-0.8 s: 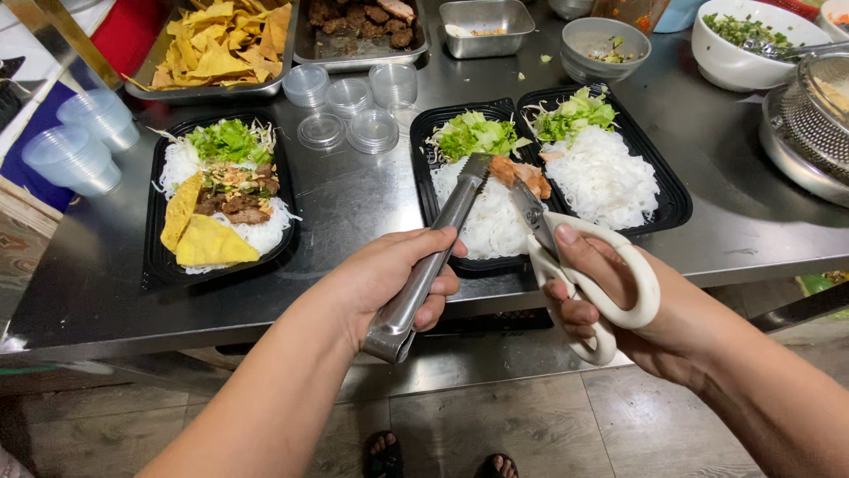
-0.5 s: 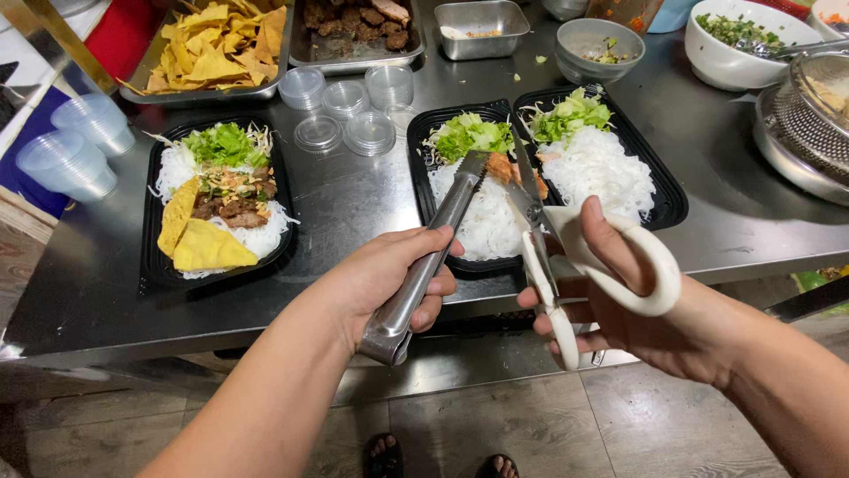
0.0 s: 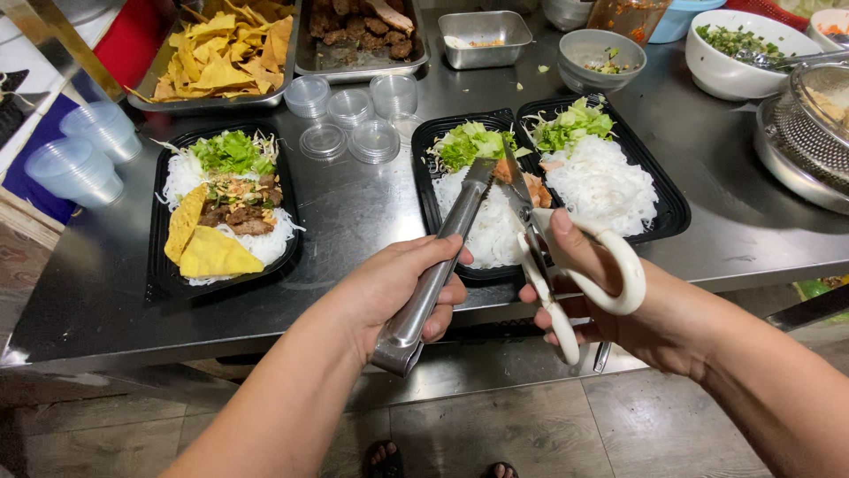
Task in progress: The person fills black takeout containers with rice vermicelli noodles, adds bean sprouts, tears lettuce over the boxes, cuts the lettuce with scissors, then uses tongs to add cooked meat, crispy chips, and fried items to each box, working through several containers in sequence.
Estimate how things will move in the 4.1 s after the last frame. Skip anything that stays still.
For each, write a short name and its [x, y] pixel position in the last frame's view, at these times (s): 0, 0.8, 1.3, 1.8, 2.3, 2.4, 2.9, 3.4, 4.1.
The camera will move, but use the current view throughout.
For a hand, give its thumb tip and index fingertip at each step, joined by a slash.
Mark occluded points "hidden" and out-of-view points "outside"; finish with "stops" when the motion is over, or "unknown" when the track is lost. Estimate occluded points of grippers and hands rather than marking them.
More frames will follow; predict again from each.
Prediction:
metal tongs: [436, 263] [449, 266] [434, 268] [453, 247] [504, 177] [496, 179] [496, 180] [454, 166] [506, 96]
white-handled kitchen scissors: [547, 246] [548, 246] [559, 260] [639, 243] [685, 226] [692, 229] [689, 239] [705, 246] [788, 255]
orange-brown cooked meat piece: [520, 182] [528, 186] [527, 187] [535, 195] stops
left hand: [455, 236]/[467, 260] [467, 243]/[476, 270] [455, 247]/[455, 273] [475, 262]/[440, 272] [498, 199]/[462, 193] [490, 200]/[461, 198] [491, 199]/[451, 199] [465, 184]/[443, 184] [555, 79]/[516, 123]
right hand: [561, 217]/[530, 260] [573, 211]/[523, 268] [560, 241]/[540, 272] [677, 199]/[608, 256] [724, 187]/[657, 241] [732, 196]/[664, 245] [728, 203]/[672, 250] [745, 212]/[682, 257] [768, 268]/[795, 250]

